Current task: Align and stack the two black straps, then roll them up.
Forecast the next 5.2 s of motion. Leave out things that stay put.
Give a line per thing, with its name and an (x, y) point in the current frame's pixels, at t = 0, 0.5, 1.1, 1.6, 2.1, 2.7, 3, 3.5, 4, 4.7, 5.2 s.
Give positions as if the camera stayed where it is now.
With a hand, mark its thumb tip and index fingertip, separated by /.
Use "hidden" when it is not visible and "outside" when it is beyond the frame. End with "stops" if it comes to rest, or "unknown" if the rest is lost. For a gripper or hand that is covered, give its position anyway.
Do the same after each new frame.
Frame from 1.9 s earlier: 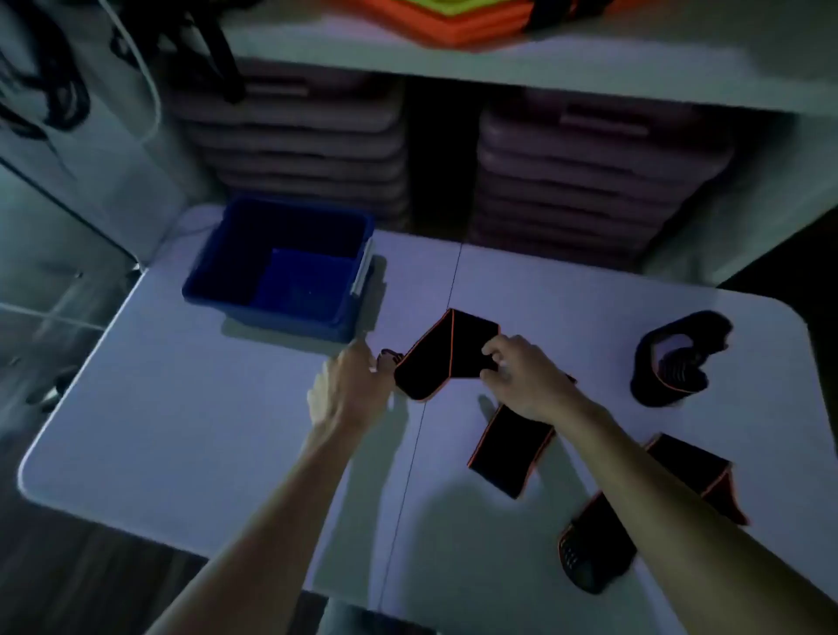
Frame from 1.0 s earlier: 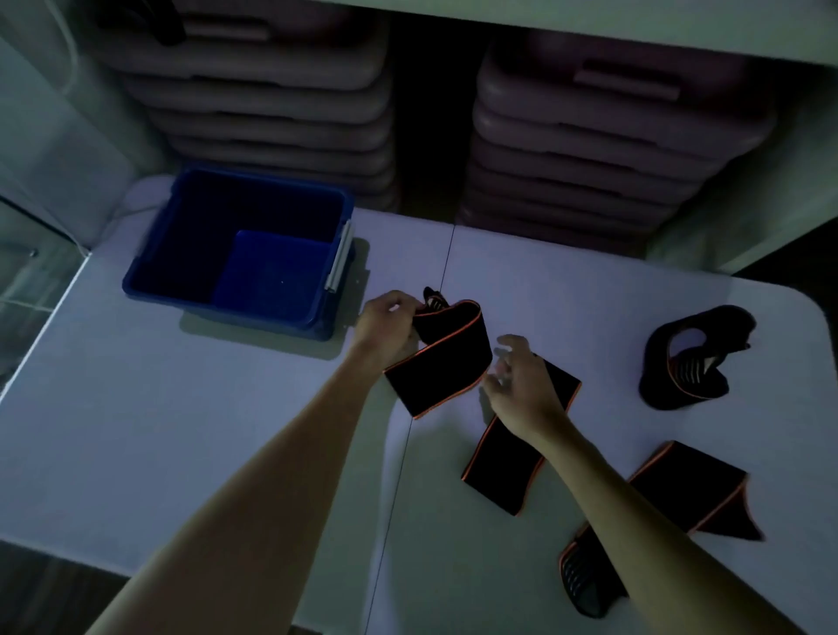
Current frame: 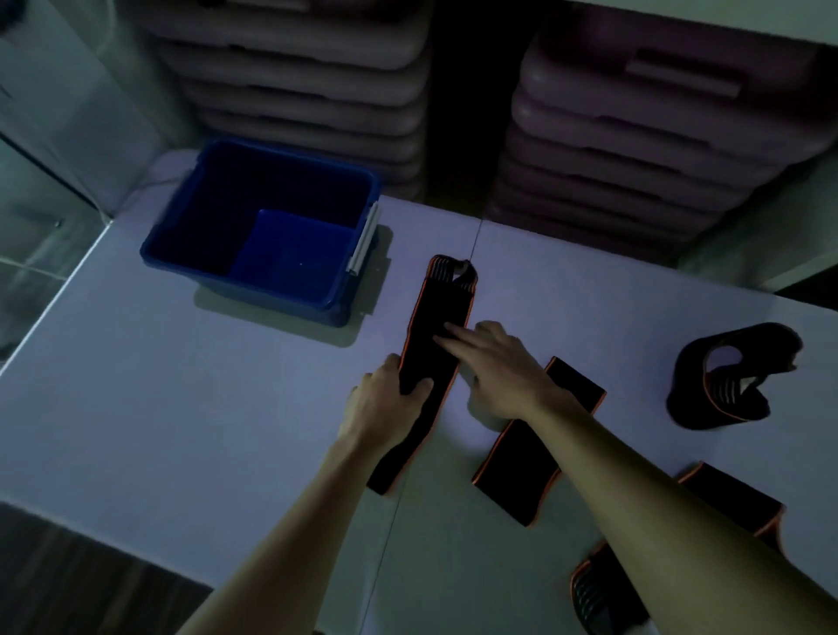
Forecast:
black strap with orange trim: (427, 367) (425, 410) (470, 435) stops
black strap with orange trim: (528, 452) (528, 452) (528, 452) (547, 440) (538, 395) (527, 392) (517, 410) (551, 368) (519, 431) (467, 362) (429, 410)
left hand: (431, 379)/(409, 380) (408, 452)/(395, 422) (497, 444)/(490, 419) (538, 406)/(518, 377) (506, 380)/(513, 382) (487, 409)/(488, 407) (472, 424)/(472, 388) (531, 377)/(535, 378) (537, 388)/(553, 375) (469, 411)/(458, 398) (399, 436)/(391, 445)
right hand: (482, 373)/(438, 329) (491, 428)/(460, 359) (581, 436)/(604, 416) (591, 458)/(573, 453) (569, 420)/(571, 426) (607, 357)/(606, 353) (594, 350)/(599, 339) (604, 312)/(604, 292) (562, 377)/(566, 361) (508, 303)/(535, 264) (486, 333)/(505, 307)

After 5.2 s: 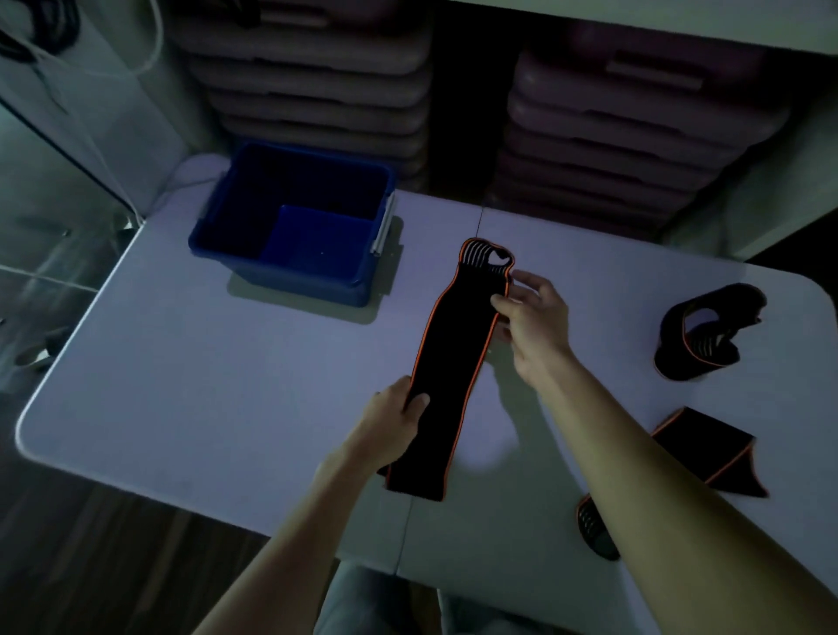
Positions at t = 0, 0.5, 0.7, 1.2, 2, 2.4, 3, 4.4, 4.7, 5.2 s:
black strap with orange trim: (449, 375) (449, 375) (449, 375) (449, 375) (448, 373) (449, 376) (449, 375) (444, 394) (443, 391) (446, 383)
black strap with orange trim: (448, 367) (444, 373) (445, 374) (446, 377) (445, 377) (446, 374) (447, 375) (443, 395) (442, 392) (446, 383)
left hand: (422, 394)/(414, 403) (420, 344)/(421, 329) (460, 286)/(455, 271) (478, 268)/(469, 256) (484, 266)/(475, 251) (430, 351)/(422, 347) (406, 426)/(410, 417) (386, 483)/(407, 457) (397, 472)/(410, 454) (406, 432)/(411, 424)
right hand: (494, 299)/(508, 276) (492, 323)/(502, 305) (490, 325)/(498, 308) (501, 302)/(509, 298) (503, 280)/(518, 274) (475, 385)/(476, 388) (461, 467)/(449, 460) (423, 505)/(426, 469) (416, 489)/(420, 464) (434, 453)/(435, 441)

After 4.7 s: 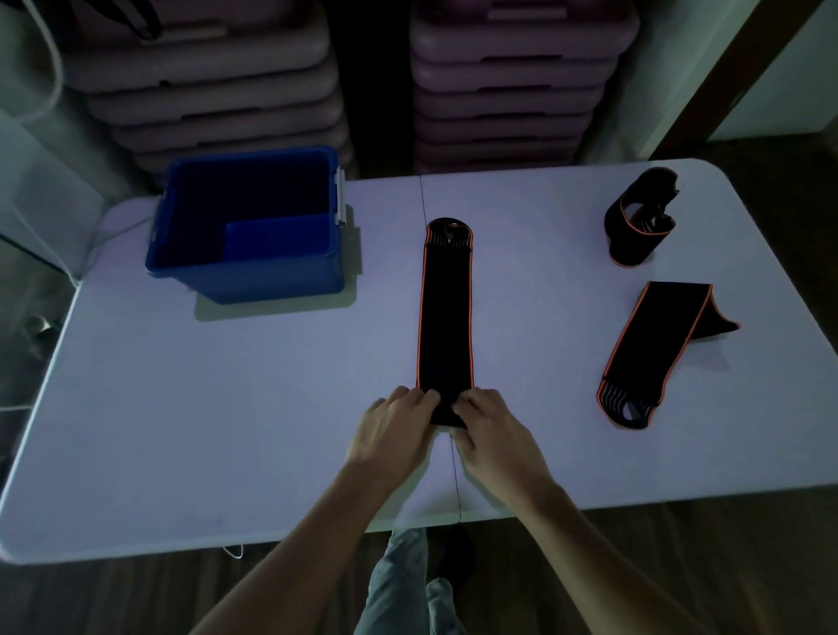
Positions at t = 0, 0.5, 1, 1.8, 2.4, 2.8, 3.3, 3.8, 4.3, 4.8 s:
black strap with orange trim: (446, 330) (447, 324) (447, 319) (446, 302) (447, 296) (447, 285) (447, 281) (449, 274) (453, 256) (452, 251)
black strap with orange trim: (446, 330) (448, 324) (448, 320) (447, 304) (448, 298) (447, 288) (448, 284) (449, 278) (454, 259) (452, 254)
left hand: (432, 417)/(437, 398) (426, 380)/(427, 375) (426, 386)/(428, 380) (430, 357)/(429, 345) (430, 328)/(430, 322) (446, 318)/(447, 294) (439, 301)/(433, 296) (437, 306)/(436, 281) (446, 256)/(437, 254) (452, 239)/(427, 267)
right hand: (454, 426)/(449, 406) (458, 390)/(455, 379) (451, 404)/(453, 379) (456, 360)/(455, 341) (455, 362)/(454, 333) (453, 343)/(452, 326) (459, 305)/(463, 290) (454, 308)/(458, 288) (456, 270)/(464, 249) (453, 252)/(464, 240)

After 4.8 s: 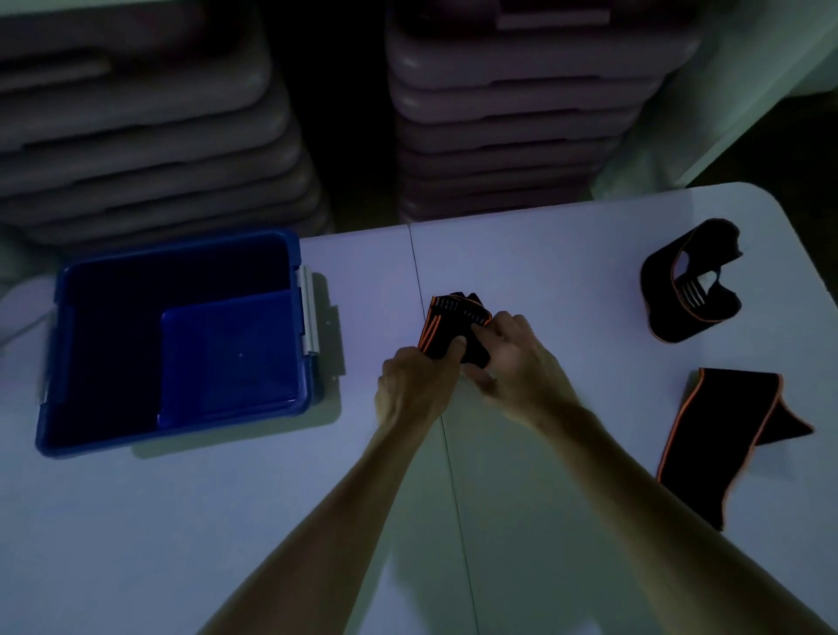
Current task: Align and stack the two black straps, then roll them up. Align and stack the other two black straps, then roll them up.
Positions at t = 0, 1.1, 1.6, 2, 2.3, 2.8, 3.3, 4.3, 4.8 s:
black strap with orange trim: (454, 331) (280, 504) (254, 524) (264, 540) (238, 558) stops
black strap with orange trim: (454, 331) (280, 504) (254, 524) (264, 540) (238, 558) stops
black strap with orange trim: (689, 283) (689, 283) (689, 283) (689, 283) (689, 283) (689, 283) (689, 287) (528, 374) (525, 374)
left hand: (458, 339)/(426, 362) (246, 538)/(246, 534) (203, 575)/(190, 560) (224, 587)/(199, 562) (393, 501)/(378, 474) (689, 325)/(663, 312) (695, 245)/(683, 219) (501, 448)/(421, 433) (523, 469)/(485, 421)
right hand: (461, 364)/(471, 333) (273, 533)/(296, 509) (250, 574)/(283, 519) (297, 574)/(317, 538) (484, 520)/(481, 528) (792, 330)/(779, 323) (717, 302)/(721, 305) (581, 314)/(589, 295) (559, 387)/(556, 363)

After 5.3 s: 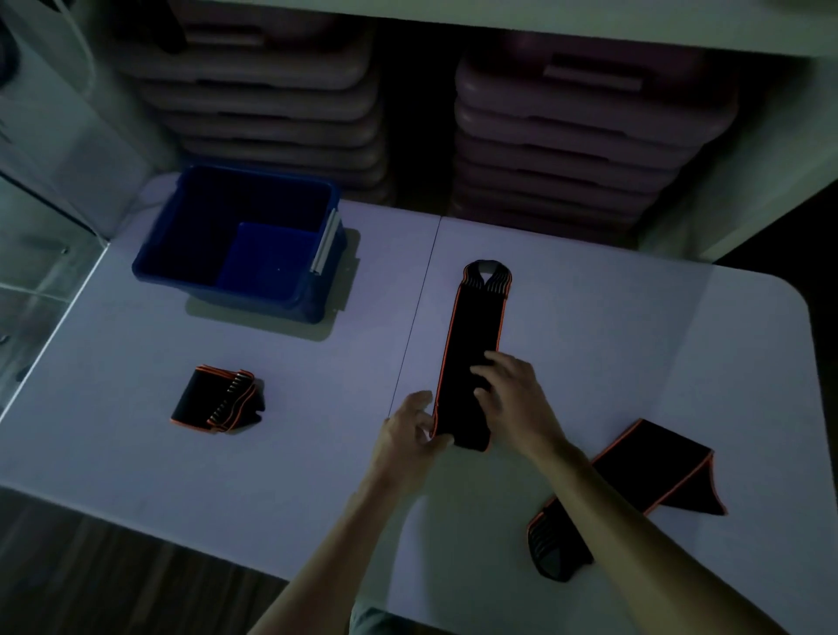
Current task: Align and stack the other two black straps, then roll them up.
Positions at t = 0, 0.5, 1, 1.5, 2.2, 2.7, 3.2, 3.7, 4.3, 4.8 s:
black strap with orange trim: (471, 354) (471, 363) (471, 387) (473, 387) (473, 387) (473, 387) (473, 387) (473, 387) (473, 387) (466, 377)
black strap with orange trim: (631, 477) (631, 477) (631, 477) (626, 496) (691, 421) (646, 382) (477, 382) (466, 381) stops
left hand: (447, 439)/(430, 395) (459, 452)/(456, 435) (466, 513)/(467, 476) (543, 560)/(554, 537) (632, 467)/(623, 415) (634, 441)/(629, 443) (459, 408)/(450, 424) (443, 373)/(428, 359) (465, 274)/(462, 282) (471, 271)/(464, 272)
right hand: (479, 388)/(475, 367) (482, 398)/(471, 376) (538, 436)/(523, 416) (661, 587)/(637, 527) (728, 394)/(717, 422) (719, 326)/(715, 357) (527, 310)/(517, 323) (502, 312)/(491, 316) (512, 296)/(506, 296) (508, 280)/(508, 280)

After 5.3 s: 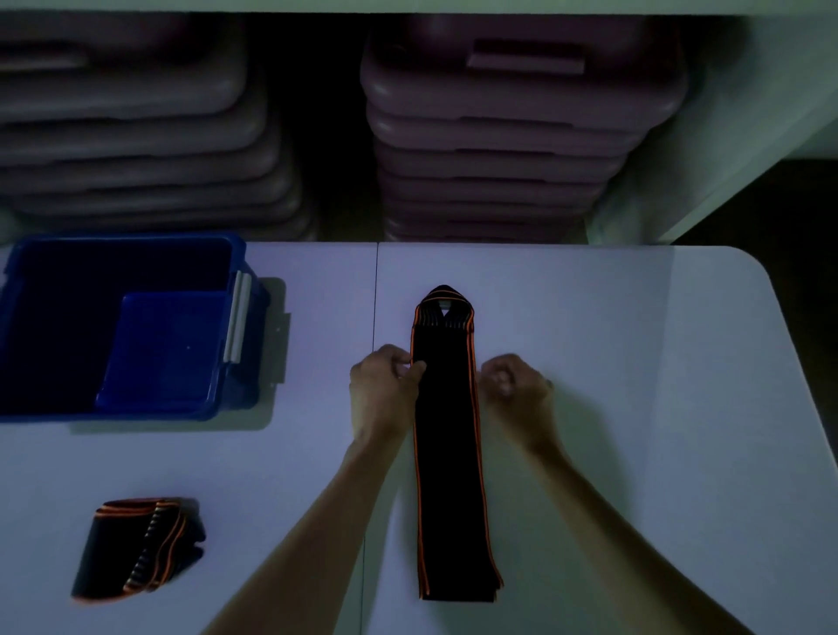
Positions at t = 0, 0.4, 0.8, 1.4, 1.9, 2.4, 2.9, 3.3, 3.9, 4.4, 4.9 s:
black strap with orange trim: (450, 443) (452, 445) (451, 446) (453, 448) (455, 463) (457, 476) (454, 476) (454, 460) (453, 451) (455, 443) (452, 435)
black strap with orange trim: (449, 443) (452, 445) (451, 446) (453, 450) (455, 464) (457, 477) (454, 476) (453, 460) (453, 450) (455, 443) (452, 434)
left hand: (418, 362)/(414, 364) (425, 381)/(417, 358) (432, 430)/(418, 398) (425, 508)/(422, 478) (435, 559)/(422, 540) (418, 626)/(435, 546) (447, 601)/(453, 573) (440, 565)/(450, 540) (443, 528)/(448, 507) (449, 538)/(444, 515) (440, 518)/(437, 506)
right hand: (486, 370)/(488, 375) (482, 383)/(480, 364) (481, 421)/(479, 404) (480, 552)/(485, 539) (495, 586)/(491, 571) (486, 624)/(488, 558) (476, 612)/(470, 577) (483, 567)/(469, 551) (473, 535)/(474, 525) (469, 563)/(472, 520) (467, 525)/(470, 501)

